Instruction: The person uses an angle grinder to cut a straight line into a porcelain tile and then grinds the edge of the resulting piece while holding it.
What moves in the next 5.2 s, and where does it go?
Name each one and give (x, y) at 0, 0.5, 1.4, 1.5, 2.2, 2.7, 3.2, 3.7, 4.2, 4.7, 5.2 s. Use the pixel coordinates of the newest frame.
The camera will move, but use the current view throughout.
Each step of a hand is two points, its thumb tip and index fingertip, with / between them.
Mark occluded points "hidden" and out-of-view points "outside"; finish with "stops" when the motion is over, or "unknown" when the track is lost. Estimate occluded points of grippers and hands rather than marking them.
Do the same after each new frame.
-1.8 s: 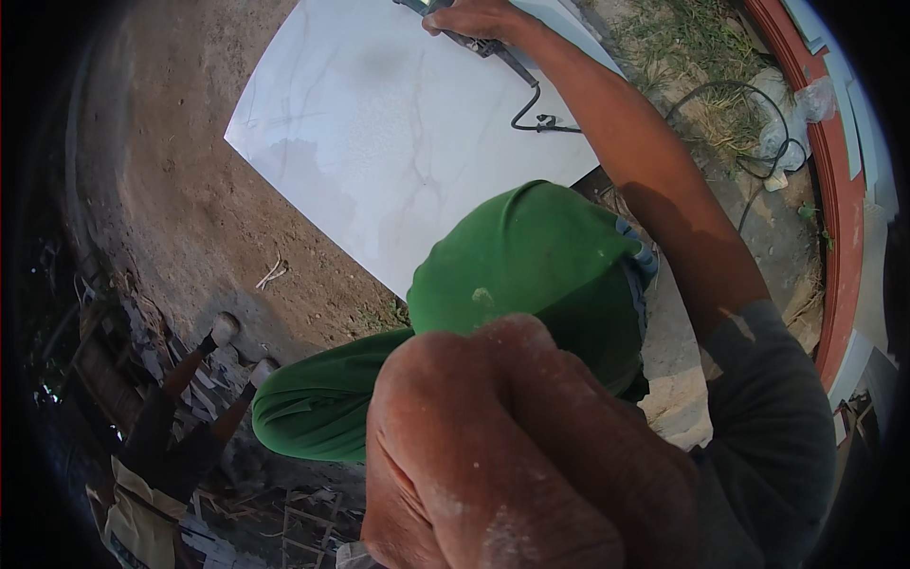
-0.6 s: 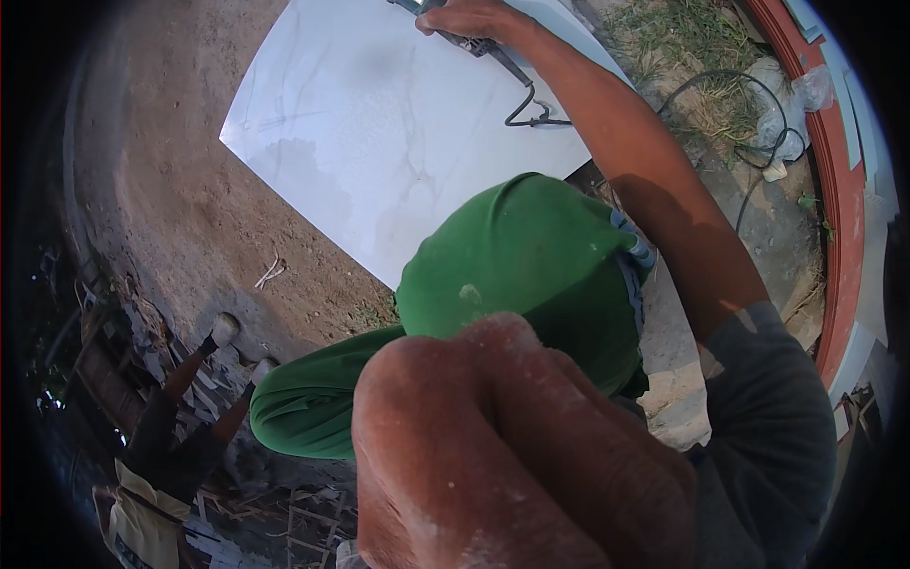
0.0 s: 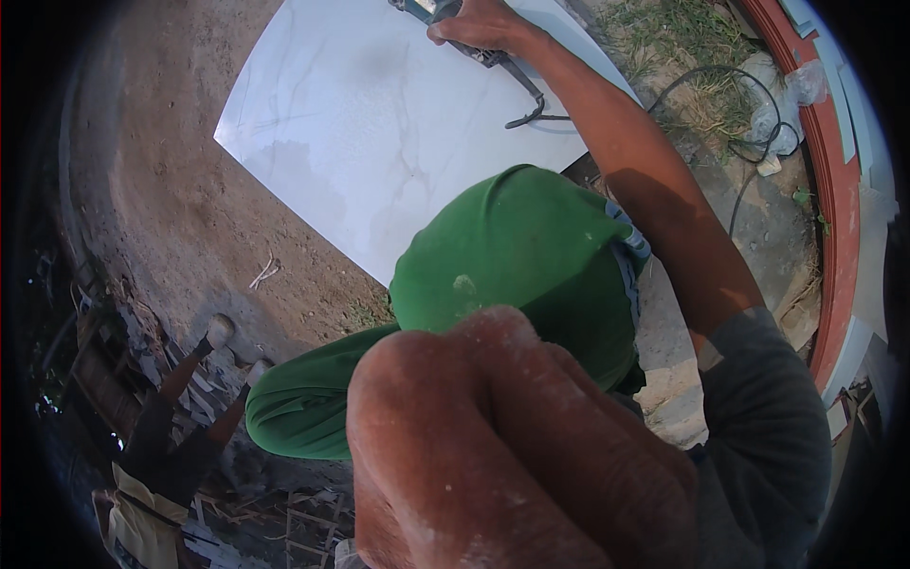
teal angle grinder: (445, 13) (449, 18) (480, 29) (470, 34) (480, 41) (458, 17) outside outside outside outside (420, 4)
left hand: (499, 513)/(558, 541) (511, 528)/(558, 552) (521, 556)/outside (508, 557)/outside (391, 530)/outside (519, 373)/(463, 400) (398, 288)/(359, 346) (328, 341)/(393, 405) (344, 353)/(413, 422) (349, 368)/(424, 429) (365, 389)/(443, 443)
right hand: (443, 13)/(460, 26) (447, 29)/(459, 34) (474, 35)/(490, 46) (471, 41)/(488, 50) (477, 76)/(497, 69) (458, 50)/(482, 45) outside outside outside/(404, 3) outside/(416, 7) (413, 1)/(425, 12)

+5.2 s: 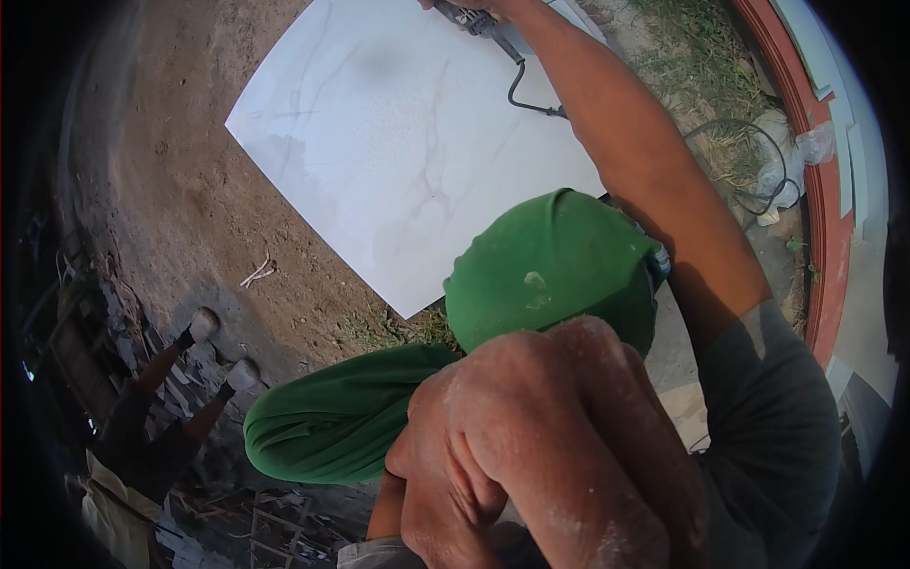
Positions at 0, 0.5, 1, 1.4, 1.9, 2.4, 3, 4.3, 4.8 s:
teal angle grinder: (466, 17) (479, 25) (486, 35) (490, 38) (499, 46) (497, 43) (500, 35) (512, 53) (559, 47)
left hand: (470, 449)/(525, 488) (500, 477)/(548, 506) (539, 518)/(578, 529) (564, 537)/(601, 537) (560, 560)/(604, 550) outside/(604, 558) outside/(619, 564) outside outside
right hand: (461, 13)/(470, 27) (480, 14)/(486, 27) (488, 20)/(494, 32) (485, 25)/(488, 35) (483, 23)/(486, 30) (485, 27)/(488, 33) (493, 41)/(496, 47) (509, 72)/(520, 89) (546, 85)/(558, 80)

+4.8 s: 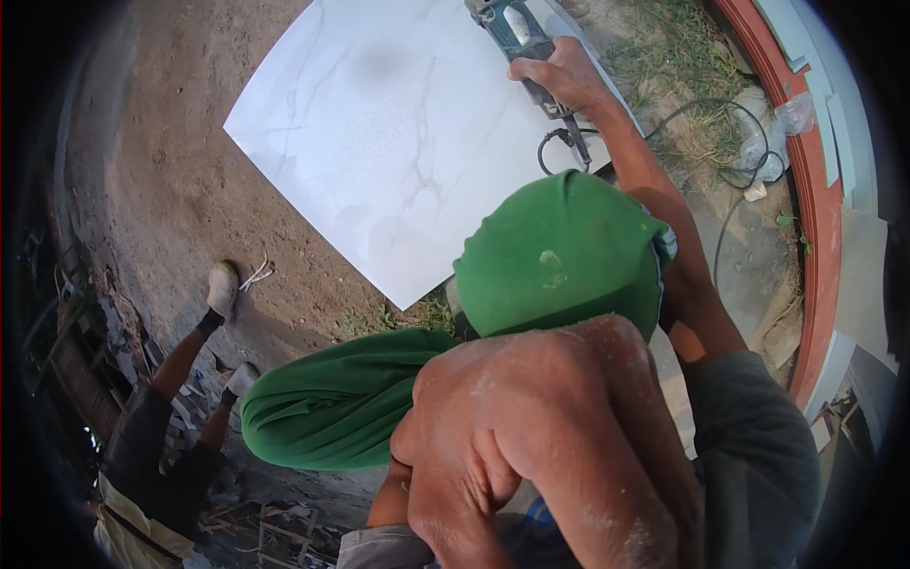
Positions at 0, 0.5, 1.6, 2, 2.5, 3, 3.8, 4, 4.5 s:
teal angle grinder: (523, 40) (755, 207) (773, 250) (761, 249) (789, 343) (818, 169) (806, 66) (802, 65) (818, 92)
left hand: outside outside (755, 271)/(764, 228) (755, 261)/(747, 222) unknown
right hand: (513, 75)/(526, 71) (724, 243)/(725, 242) (744, 270)/(739, 263) (735, 268)/(733, 266) (770, 347)/(773, 347) (800, 181)/(810, 197) (785, 62)/(792, 74) (780, 63)/(790, 77) (799, 104)/(802, 111)

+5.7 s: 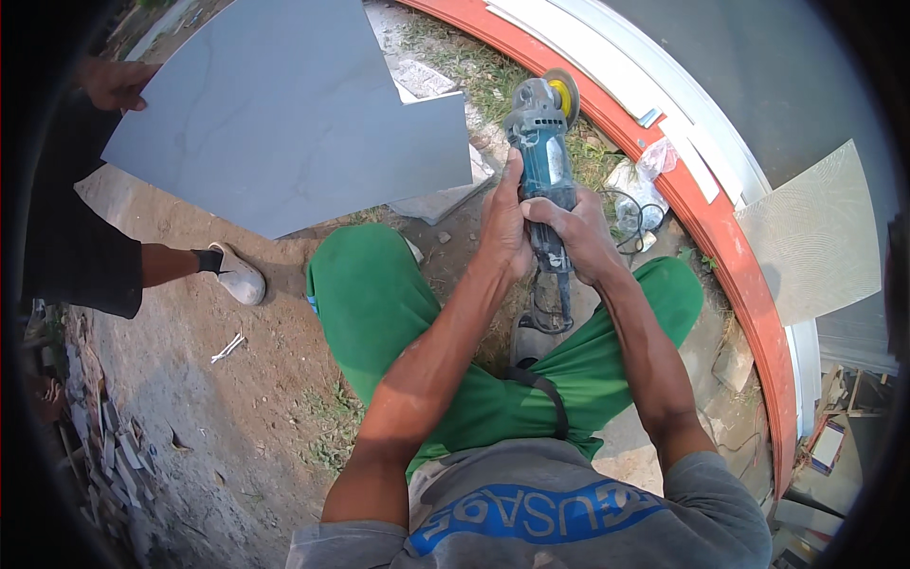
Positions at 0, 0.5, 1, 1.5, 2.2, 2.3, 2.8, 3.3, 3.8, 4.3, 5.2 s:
teal angle grinder: (545, 159) (573, 169) (584, 172) (582, 174) (585, 179) (582, 178) (589, 181) (581, 181) (552, 170) (542, 160) (446, 125)
left hand: (512, 154)/(546, 162) (545, 158)/(572, 176) (554, 163)/(583, 178) (548, 158)/(583, 175) (552, 152)/(584, 172) (548, 153)/(581, 171) (564, 167)/(586, 180) (554, 168)/(581, 183) (573, 189)/(570, 185) (555, 180)/(538, 166) (482, 177)/(457, 150)
right hand: (531, 206)/(531, 203) (558, 209)/(555, 207) (567, 211)/(564, 208) (563, 215)/(561, 211) (567, 220)/(562, 212) (562, 218)/(561, 212) (573, 217)/(567, 213) (567, 218)/(563, 217) (549, 229)/(551, 216) (527, 198)/(545, 191) (456, 162)/(433, 165)

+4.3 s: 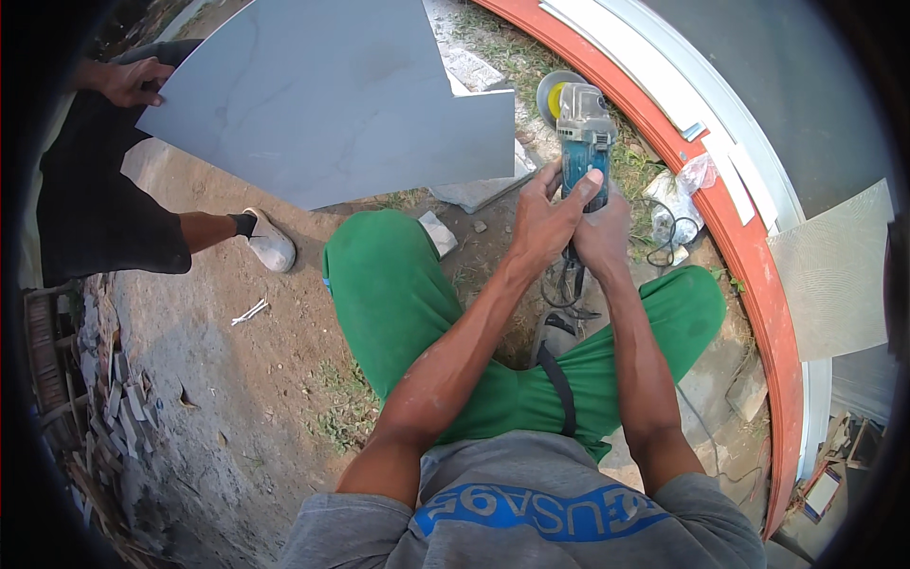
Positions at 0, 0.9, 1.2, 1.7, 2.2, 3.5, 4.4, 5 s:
teal angle grinder: (584, 158) (494, 113) (496, 115) (496, 109) (496, 109) (495, 107) (493, 102) (502, 47)
left hand: (596, 179)/(580, 164) (526, 167)/(502, 139) (527, 170)/(505, 142) (524, 165)/(500, 137) (526, 167)/(499, 138) (524, 161)/(495, 132) (523, 158)/(496, 129) (542, 115)/(509, 81)
right hand: (567, 194)/(584, 189) (501, 150)/(477, 151) (503, 153)/(480, 153) (503, 148)/(478, 147) (503, 149)/(474, 148) (504, 144)/(474, 144) (501, 139)/(475, 139) (514, 91)/(478, 90)

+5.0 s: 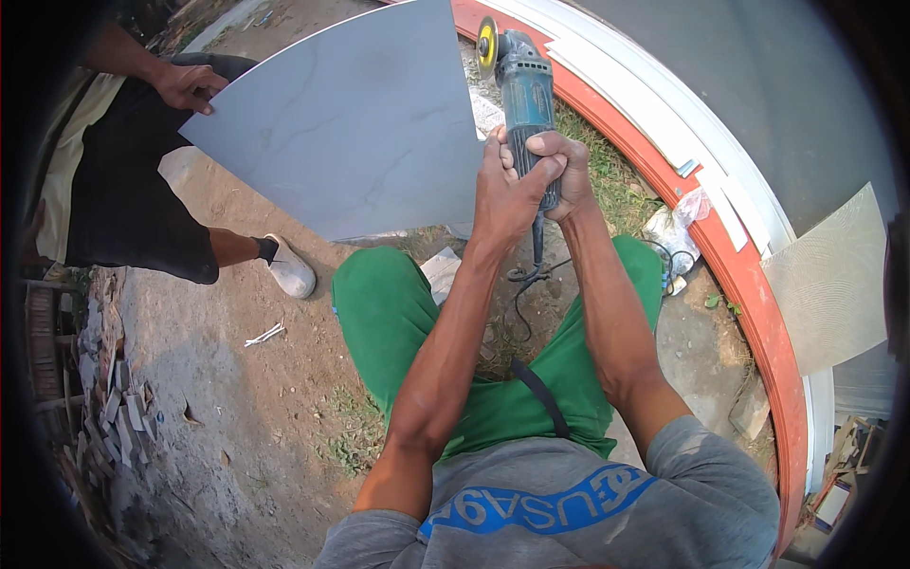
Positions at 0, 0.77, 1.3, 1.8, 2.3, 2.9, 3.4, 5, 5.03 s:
teal angle grinder: (528, 100) (511, 43) (515, 100) (516, 134) (515, 141) (530, 99) stops
left hand: (560, 159)/(531, 129) (553, 104)/(518, 75) (552, 155)/(521, 128) (545, 182)/(517, 162) (547, 190)/(520, 169) (561, 164)/(543, 134) (550, 158)/(538, 137) (563, 151)/(544, 134) (563, 152)/(544, 134)
right hand: (537, 138)/(506, 136) (525, 84)/(487, 83) (530, 133)/(499, 135) (527, 165)/(501, 167) (527, 173)/(503, 176) (536, 142)/(517, 151) (527, 142)/(513, 153) (537, 133)/(516, 146) (537, 133)/(516, 146)

